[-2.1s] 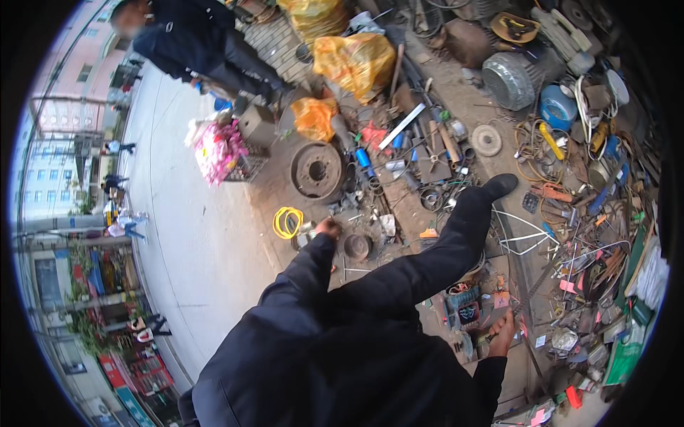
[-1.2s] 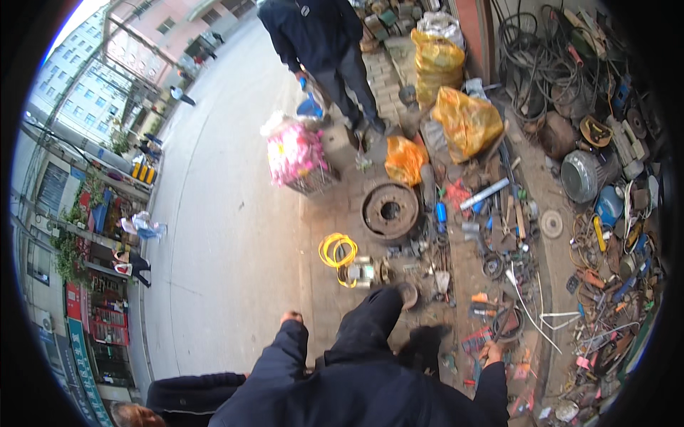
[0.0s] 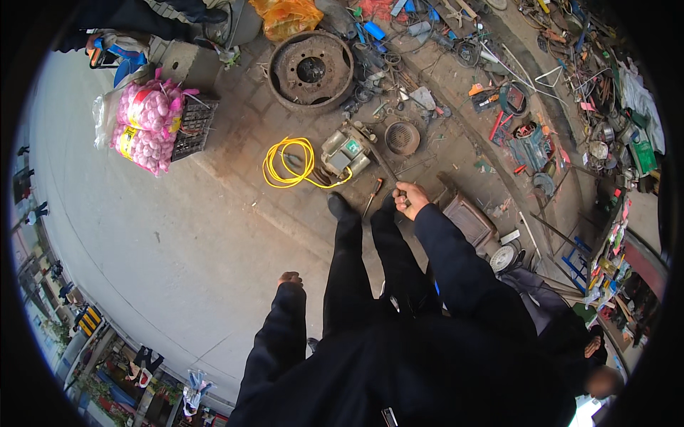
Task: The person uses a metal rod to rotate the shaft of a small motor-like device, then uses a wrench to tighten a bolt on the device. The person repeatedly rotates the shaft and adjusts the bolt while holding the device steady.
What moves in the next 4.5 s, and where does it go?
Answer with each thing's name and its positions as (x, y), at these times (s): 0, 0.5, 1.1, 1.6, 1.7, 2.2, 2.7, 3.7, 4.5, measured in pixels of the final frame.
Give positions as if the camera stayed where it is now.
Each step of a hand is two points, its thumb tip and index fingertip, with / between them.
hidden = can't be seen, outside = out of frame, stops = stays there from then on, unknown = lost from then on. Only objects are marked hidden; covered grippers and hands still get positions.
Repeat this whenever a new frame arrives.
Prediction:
ribbed metal rod: (383, 165) (376, 152) (379, 159) (376, 153) (375, 145) (383, 156) (379, 149) (363, 155) (370, 153)
left hand: (297, 272)/(298, 271) (303, 254)/(306, 250) (310, 176)/(315, 181) (312, 173)/(320, 171) (313, 171)/(320, 170) (312, 172)/(313, 171) (318, 170)/(325, 171) stops
right hand: (398, 183)/(398, 187) (386, 166)/(386, 169) (401, 185)/(396, 185) (397, 176)/(395, 178) (391, 164)/(388, 165) (407, 181)/(406, 179) (395, 164)/(397, 164) (371, 181)/(373, 176) (382, 172)/(384, 169)

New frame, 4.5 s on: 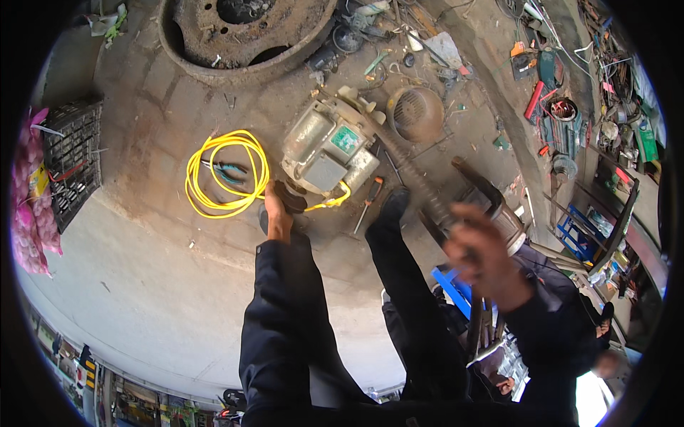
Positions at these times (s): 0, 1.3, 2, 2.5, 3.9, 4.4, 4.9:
ribbed metal rod: (414, 174) (416, 168) (397, 175) (406, 171) (432, 178) (432, 186) (432, 186)
electric motor: (328, 152) (327, 147) (329, 148) (329, 147) (307, 146) (318, 145) (298, 135)
left hand: (269, 180)/(280, 178) (272, 182)/(264, 174) (272, 186)/(274, 178) (278, 185)/(276, 181) (288, 196)/(271, 173) (271, 135)/(279, 131) (254, 141)/(266, 130)
right hand: (454, 228)/(445, 210) (462, 227)/(452, 209) (421, 248)/(416, 226) (450, 234)/(444, 213) (405, 212)/(415, 207) (352, 160)/(336, 154) (340, 133)/(321, 134)

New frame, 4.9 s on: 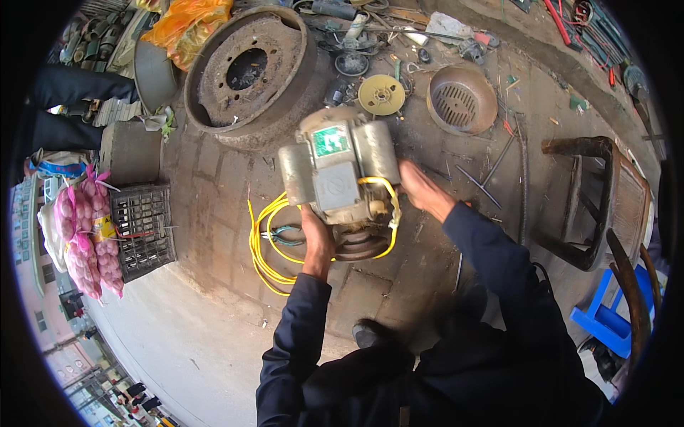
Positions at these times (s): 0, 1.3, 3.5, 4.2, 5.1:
coiled yellow cable: (278, 241) (218, 203) (222, 210) stops
T-handle socket wrench: (496, 163) (496, 161) (432, 229) (429, 237) (422, 237)
left hand: (302, 198)/(318, 188) (233, 159)/(217, 154) (433, 230)/(437, 232) (423, 234)/(428, 238) (490, 280)/(479, 275)
right hand: (387, 159)/(369, 169) (482, 174)/(491, 178) (460, 257)/(454, 265) (450, 266)/(440, 273) (459, 280)/(447, 285)

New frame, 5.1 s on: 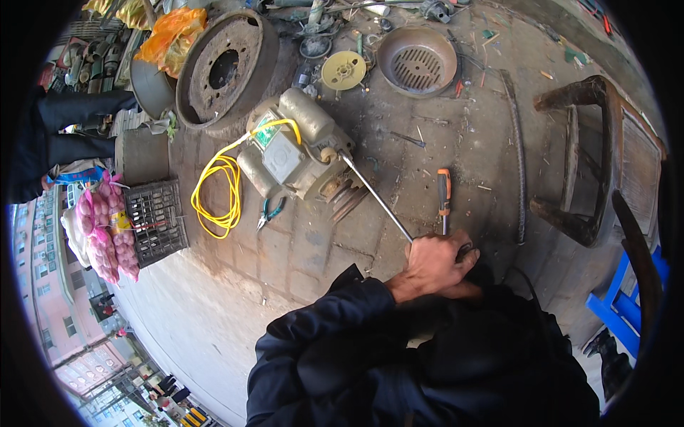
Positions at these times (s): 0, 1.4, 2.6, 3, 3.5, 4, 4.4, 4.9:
T-handle socket wrench: (385, 206) (395, 205) (396, 202) (398, 199) (401, 192) (406, 193) (401, 194) (401, 196)
left hand: (472, 255)/(460, 250) (404, 209)/(413, 216) (397, 203)/(405, 203) (397, 196)/(406, 200) (403, 191)/(414, 194) (403, 192)/(419, 191) (416, 200)/(425, 196) (425, 206)/(430, 197)
right hand: (437, 255)/(425, 260) (427, 259)/(425, 247) (451, 251)/(436, 253) (452, 260)/(437, 251) (438, 239)/(441, 227) (400, 186)/(399, 189) (393, 190)/(402, 188) (386, 184)/(391, 184)

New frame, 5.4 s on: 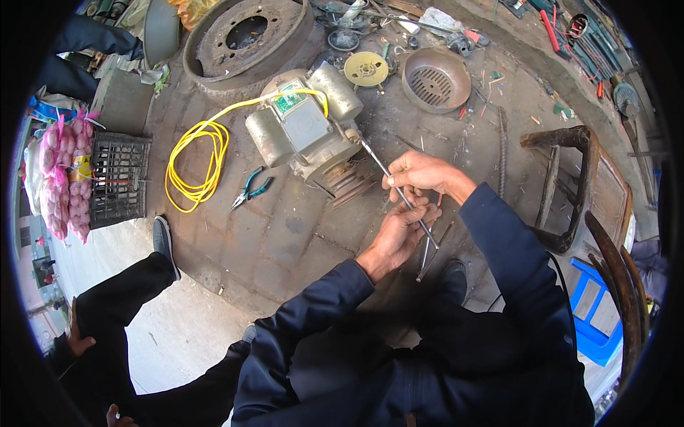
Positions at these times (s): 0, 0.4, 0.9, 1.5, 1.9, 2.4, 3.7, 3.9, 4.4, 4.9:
T-handle socket wrench: (402, 195) (400, 193) (399, 190) (401, 190) (401, 193) (398, 196) (406, 219) (406, 232) (350, 235) (349, 229)
long thin bolt: hidden hidden hidden hidden hidden hidden (374, 131) (409, 145) stops
left hand: (422, 204)/(427, 201) (422, 206)/(427, 200) (422, 204)/(426, 198) (422, 204)/(426, 197) (417, 202)/(423, 199) (413, 203)/(421, 200) (414, 230)/(421, 234) (411, 250)/(417, 255) (360, 240)/(370, 243) (356, 231)/(363, 236)
right hand: (387, 182)/(392, 188) (382, 182)/(391, 182) (386, 177)/(393, 181) (385, 175)/(391, 176) (379, 160)/(379, 166) (373, 165)/(382, 167) (389, 139)/(389, 143) (415, 160)/(419, 163) (400, 228)/(392, 229) (392, 284)/(379, 277)

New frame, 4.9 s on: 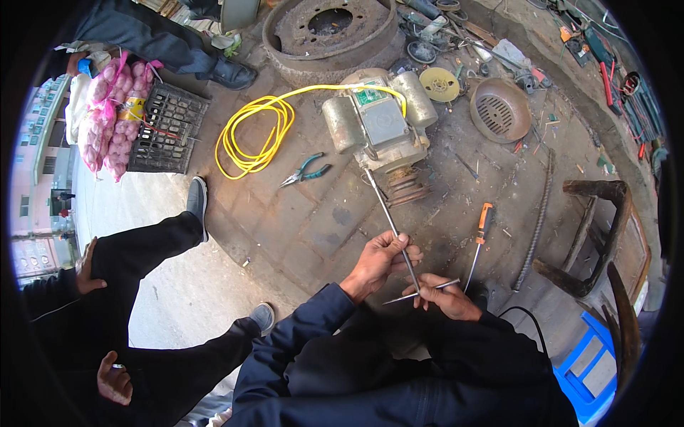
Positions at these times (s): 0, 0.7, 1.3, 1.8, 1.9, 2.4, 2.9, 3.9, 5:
T-handle socket wrench: (395, 232) (390, 229) (386, 229) (383, 228) (382, 226) (385, 226) (383, 230) stops
left hand: (402, 234)/(407, 241) (398, 233)/(402, 241) (396, 232)/(398, 240) (402, 267)/(400, 264) (403, 269)/(397, 269) (402, 262)/(405, 270) (390, 244)/(391, 249) (381, 227)/(392, 222) (382, 216)/(391, 212)
right hand: (423, 293)/(410, 284) (412, 282)/(400, 284) (407, 278)/(396, 283) (403, 277)/(388, 276) (404, 277)/(389, 276) (404, 282)/(394, 274) (388, 288)/(391, 270) (387, 267)/(390, 272) (378, 264)/(381, 266)

